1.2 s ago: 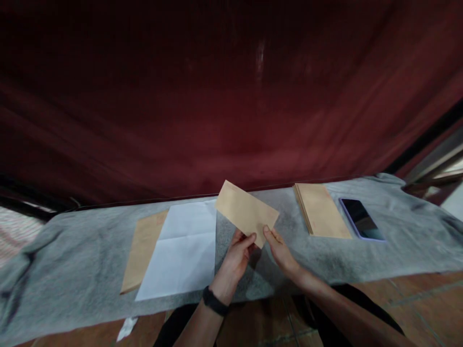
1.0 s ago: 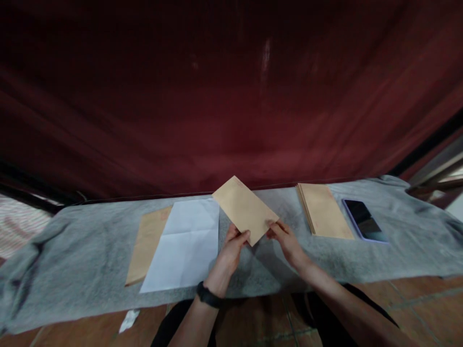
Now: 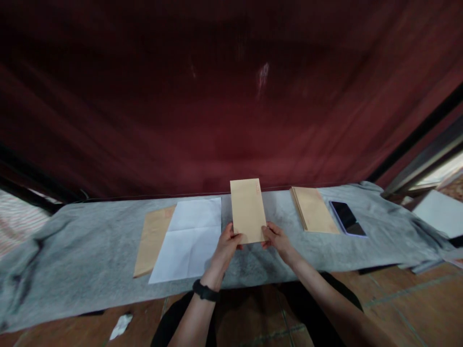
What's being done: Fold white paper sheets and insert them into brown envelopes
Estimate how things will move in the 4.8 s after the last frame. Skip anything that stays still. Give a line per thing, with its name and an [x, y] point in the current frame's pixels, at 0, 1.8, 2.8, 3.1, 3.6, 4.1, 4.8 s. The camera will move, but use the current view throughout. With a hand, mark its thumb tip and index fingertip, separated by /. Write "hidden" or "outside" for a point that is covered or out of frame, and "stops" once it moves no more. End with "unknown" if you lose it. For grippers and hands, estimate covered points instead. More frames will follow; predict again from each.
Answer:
brown envelope: [248, 210] [250, 206] [304, 196] [317, 207] stops
white paper sheet: [190, 237] [190, 237] [190, 237] [190, 237] [196, 235] [213, 235] [239, 235]
left hand: [246, 237]/[242, 226] [253, 226]/[250, 226] [241, 227]/[242, 223] [207, 224]/[206, 221] [182, 237]/[169, 236] unknown
right hand: [261, 229]/[261, 230] [266, 229]/[265, 231] [315, 217]/[316, 219] [328, 227]/[328, 229] [314, 228]/[310, 231] [235, 235]/[236, 234] [262, 238]/[268, 244]

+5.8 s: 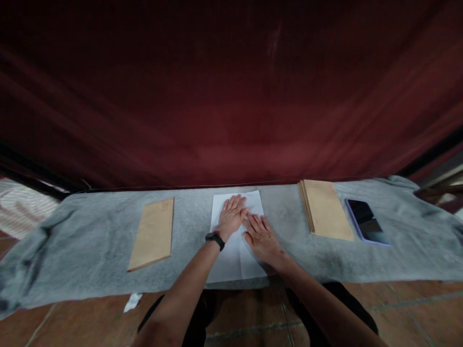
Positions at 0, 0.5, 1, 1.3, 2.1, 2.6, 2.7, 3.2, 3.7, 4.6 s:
white paper sheet: [237, 236] [237, 236] [237, 236] [239, 234] [235, 221] [238, 214] [237, 220] [234, 236] [233, 238] [232, 233]
left hand: [246, 209]/[244, 200] [230, 224]/[225, 210] [223, 255]/[217, 238] [215, 223]/[208, 218] [215, 215]/[213, 216] [210, 218]/[210, 214] [212, 229]/[214, 224] [208, 261]/[221, 244] [245, 243]/[249, 228] [211, 268]/[224, 239]
right hand: [245, 235]/[243, 221] [245, 234]/[243, 220] [249, 230]/[247, 217] [259, 218]/[261, 208] [259, 210]/[257, 209] [269, 206]/[267, 206] [266, 216]/[263, 215] [269, 248]/[251, 249] [271, 263]/[244, 251] [263, 254]/[251, 249]

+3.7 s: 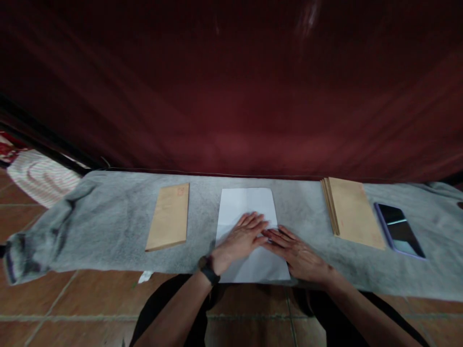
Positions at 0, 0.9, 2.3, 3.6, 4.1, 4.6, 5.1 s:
white paper sheet: [250, 230] [251, 225] [249, 212] stops
left hand: [263, 236]/[267, 222] [230, 259]/[242, 230] [229, 226]/[232, 226] [224, 214]/[223, 219] [224, 213]/[221, 216] stops
right hand: [288, 260]/[261, 245] [282, 250]/[268, 244] [273, 224]/[272, 228] [272, 211]/[273, 217] [272, 209]/[276, 208] [262, 211]/[261, 201] [256, 217]/[256, 204]

